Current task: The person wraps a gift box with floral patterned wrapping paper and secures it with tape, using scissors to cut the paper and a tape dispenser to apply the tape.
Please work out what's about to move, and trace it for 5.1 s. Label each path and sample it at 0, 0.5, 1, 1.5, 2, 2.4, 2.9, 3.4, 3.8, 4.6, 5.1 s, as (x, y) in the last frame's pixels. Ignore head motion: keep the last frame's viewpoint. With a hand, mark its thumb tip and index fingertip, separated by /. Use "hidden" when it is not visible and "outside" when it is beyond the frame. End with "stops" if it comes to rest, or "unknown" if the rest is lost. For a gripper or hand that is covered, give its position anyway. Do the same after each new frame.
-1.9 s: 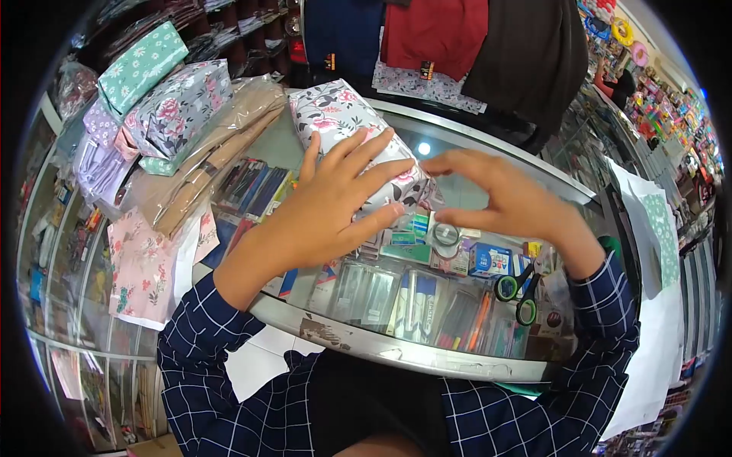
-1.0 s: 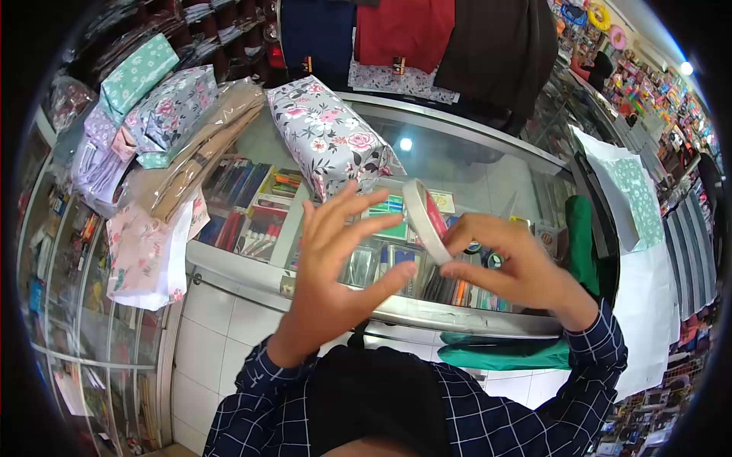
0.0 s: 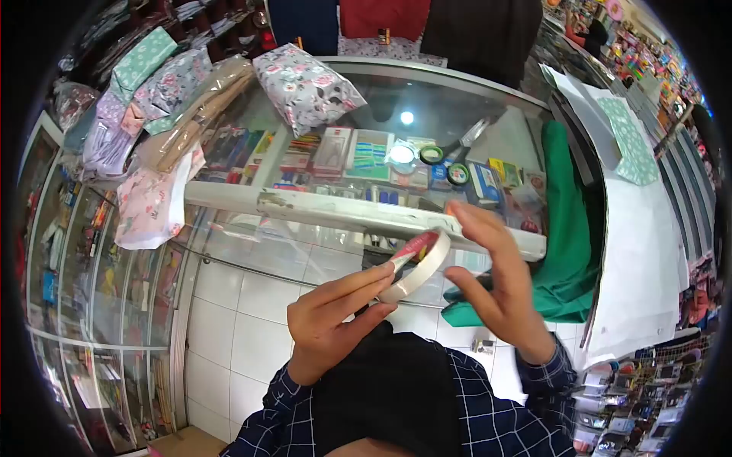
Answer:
large roll of clear tape: (415, 266) (408, 287) (385, 288) (408, 203) (396, 160) (380, 158) stops
black and green scissors: (454, 155) (454, 155) (454, 155) (454, 155) (455, 154) (455, 152) (495, 170) (414, 289) (319, 278) (322, 281) (373, 298)
short strip of clear tape: hidden hidden hidden (304, 208) (262, 223) (285, 230) (287, 242) (279, 238) (273, 234) (267, 225) (262, 233)
left hand: (394, 305)/(388, 276) (406, 320)/(405, 274) (370, 294)/(366, 277) (267, 218)/(285, 212) (217, 252)/(227, 235) (283, 281)/(262, 237) (288, 292)/(268, 239) (281, 291)/(257, 236) (272, 288)/(250, 235) (253, 285)/(233, 228) (250, 289)/(229, 235)
right hand: (446, 273)/(453, 218) (427, 282)/(411, 263) (404, 276)/(379, 254) (435, 189)/(435, 180) (396, 186)/(409, 171) (438, 162)/(444, 147) (506, 185)/(514, 169) (416, 348)/(389, 298) (326, 322)/(309, 300) (352, 303)/(312, 309) (415, 327)/(363, 310)

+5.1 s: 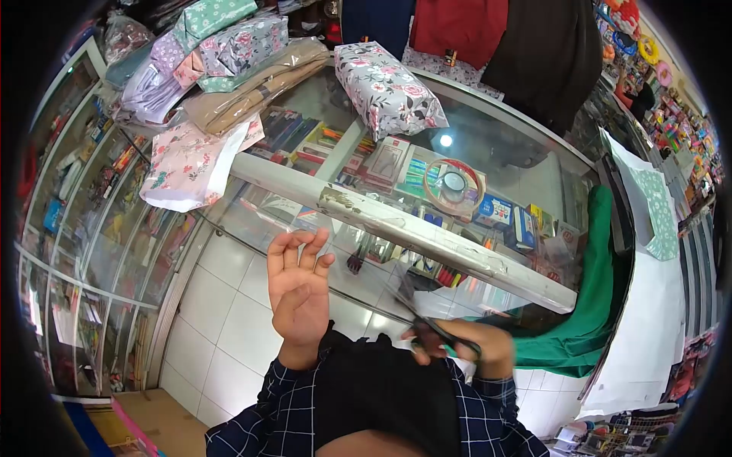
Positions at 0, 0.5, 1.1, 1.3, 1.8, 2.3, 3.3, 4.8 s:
black and green scissors: (426, 322) (538, 215) (538, 222) stops
short strip of clear tape: (328, 232) (398, 229) (379, 136) (430, 62) (438, 75) (418, 82) (417, 90) (431, 95)
left hand: (301, 289)/(287, 224) (358, 242)/(369, 204) (348, 164)/(367, 125) (320, 73)/(306, 29) (400, 89)/(412, 87) (398, 90)/(405, 76) (401, 90)/(410, 68) (399, 100)/(416, 94)
right hand: (465, 357)/(405, 330) (553, 244)/(551, 227) (390, 149)/(390, 142) (440, 63)/(439, 60) (442, 72)/(445, 86) (421, 81)/(428, 95) (419, 90)/(430, 100) (442, 109)/(435, 100)

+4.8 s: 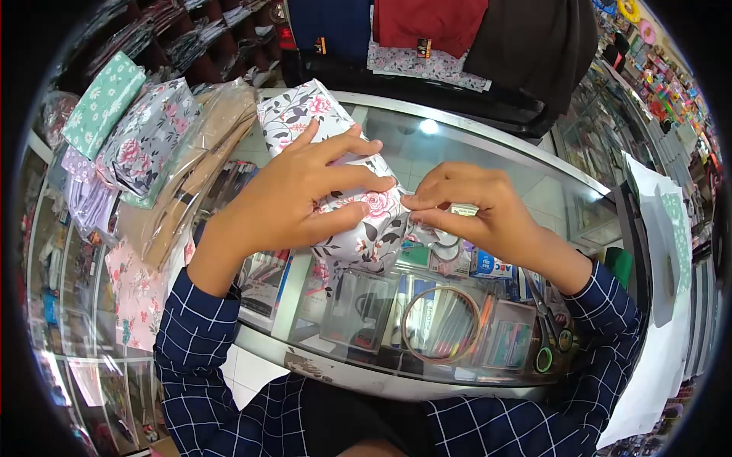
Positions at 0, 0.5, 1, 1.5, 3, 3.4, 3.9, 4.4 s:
gift box in grey floral paper: (337, 177) (338, 178) (337, 183) (334, 190) (319, 211) (307, 189) (314, 188) (313, 176)
left hand: (352, 213)/(379, 188) (355, 210)/(380, 185) (353, 211)/(373, 186) (360, 209)/(380, 182) (357, 215)/(362, 190) (325, 228)/(325, 212) (342, 212)/(329, 182) (344, 204)/(355, 160)
right hand: (421, 223)/(409, 206) (423, 237)/(409, 213) (409, 218)/(412, 203) (427, 229)/(416, 214) (396, 222)/(389, 209) (382, 201)/(362, 196) (379, 209)/(366, 215) (367, 187)/(369, 174)

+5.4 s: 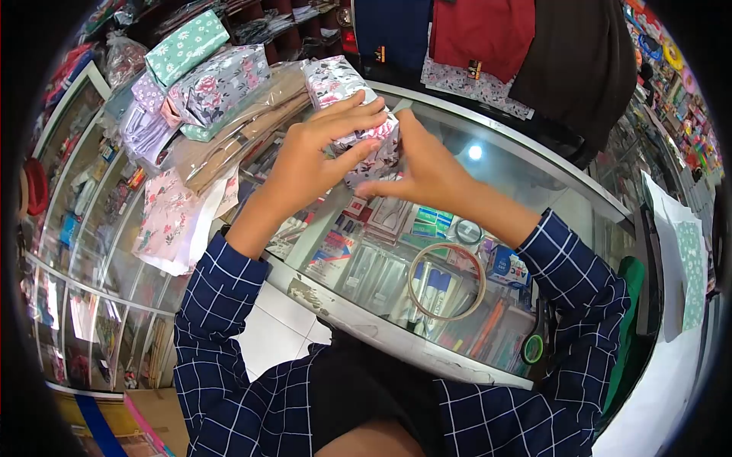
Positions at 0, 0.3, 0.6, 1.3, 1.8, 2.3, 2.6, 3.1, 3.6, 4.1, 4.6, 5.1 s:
gift box in grey floral paper: (352, 122) (349, 124) (341, 120) (335, 121) (352, 127) (357, 130) (356, 131) (358, 133) (354, 131) (351, 127) stops
left hand: (371, 148)/(383, 116) (363, 146)/(373, 115) (344, 148)/(347, 117) (300, 135)/(288, 99) (319, 168)/(299, 116) (350, 185)/(350, 138) (345, 184)/(336, 154) (332, 186)/(341, 155) (341, 186)/(347, 153) (354, 172)/(358, 139) (350, 174)/(359, 141) (346, 176)/(352, 142)
right hand: (367, 176)/(389, 132) (370, 163)/(387, 135) (361, 164)/(369, 129) (382, 187)/(368, 167) (375, 194)/(379, 183) (374, 190)/(369, 154) (369, 186)/(368, 156) (396, 189)/(381, 176) (380, 186)/(381, 150) (374, 169)/(363, 141) (377, 162)/(366, 140) (379, 162)/(364, 140)

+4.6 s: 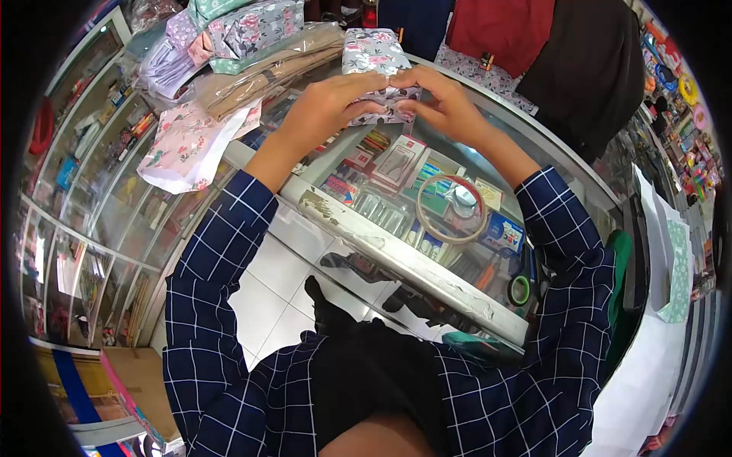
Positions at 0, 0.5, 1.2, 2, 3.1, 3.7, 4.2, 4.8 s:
large roll of clear tape: (451, 209) (451, 209) (451, 209) (443, 206) (518, 210) (504, 197) stops
black and green scissors: (527, 273) (527, 273) (527, 273) (527, 273) (527, 273) (531, 280) (530, 324) (419, 272)
long strip of clear tape: hidden hidden hidden hidden (401, 199) (385, 217) (373, 206) (370, 199)
left hand: (376, 109)/(389, 82) (371, 112)/(382, 82) (377, 108)/(385, 79) (357, 246)/(358, 221) (364, 202)/(362, 192) (376, 188)/(370, 217) (367, 178)/(362, 212) (362, 177)/(355, 212)
right hand: (400, 105)/(393, 84) (402, 104)/(391, 84) (396, 104)/(394, 81) (437, 246)/(436, 225) (498, 215)/(504, 194) (533, 309)/(549, 287) (526, 367)/(535, 329) (436, 323)/(406, 298)

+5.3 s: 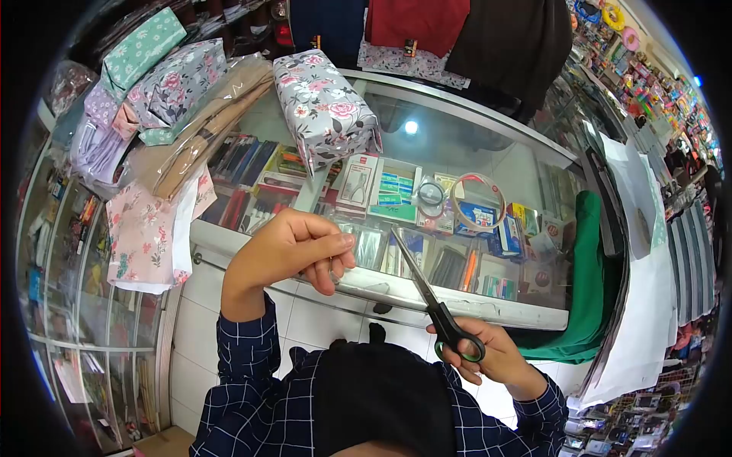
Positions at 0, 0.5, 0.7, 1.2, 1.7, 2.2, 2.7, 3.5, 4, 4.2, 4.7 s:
black and green scissors: (438, 310) (465, 301) (474, 318) (549, 257) (566, 274) (566, 274) (566, 274) hidden hidden hidden hidden
long strip of clear tape: (358, 251) (348, 245) (348, 249) (345, 256) (359, 287) (370, 275) (367, 256) (351, 249) (331, 172) (321, 176) (333, 195)
left hand: (345, 237)/(346, 265) (326, 216)/(334, 249) (327, 220)/(335, 250) (334, 231)/(342, 257) (342, 264)/(343, 283) (357, 272)/(351, 290) (365, 284)/(359, 280) (336, 284)/(333, 263) (301, 200)/(304, 178) (287, 203)/(293, 183) (283, 196)/(279, 142)
right hand: (459, 344)/(428, 328) (513, 283)/(443, 341) (519, 293)/(452, 358) (546, 276)/(561, 257) (390, 205)/(347, 262) (398, 243)/(385, 244) (386, 235)/(369, 218) (377, 214)/(347, 188) (372, 166)/(362, 157) (359, 173)/(350, 166) (358, 200)/(345, 185)

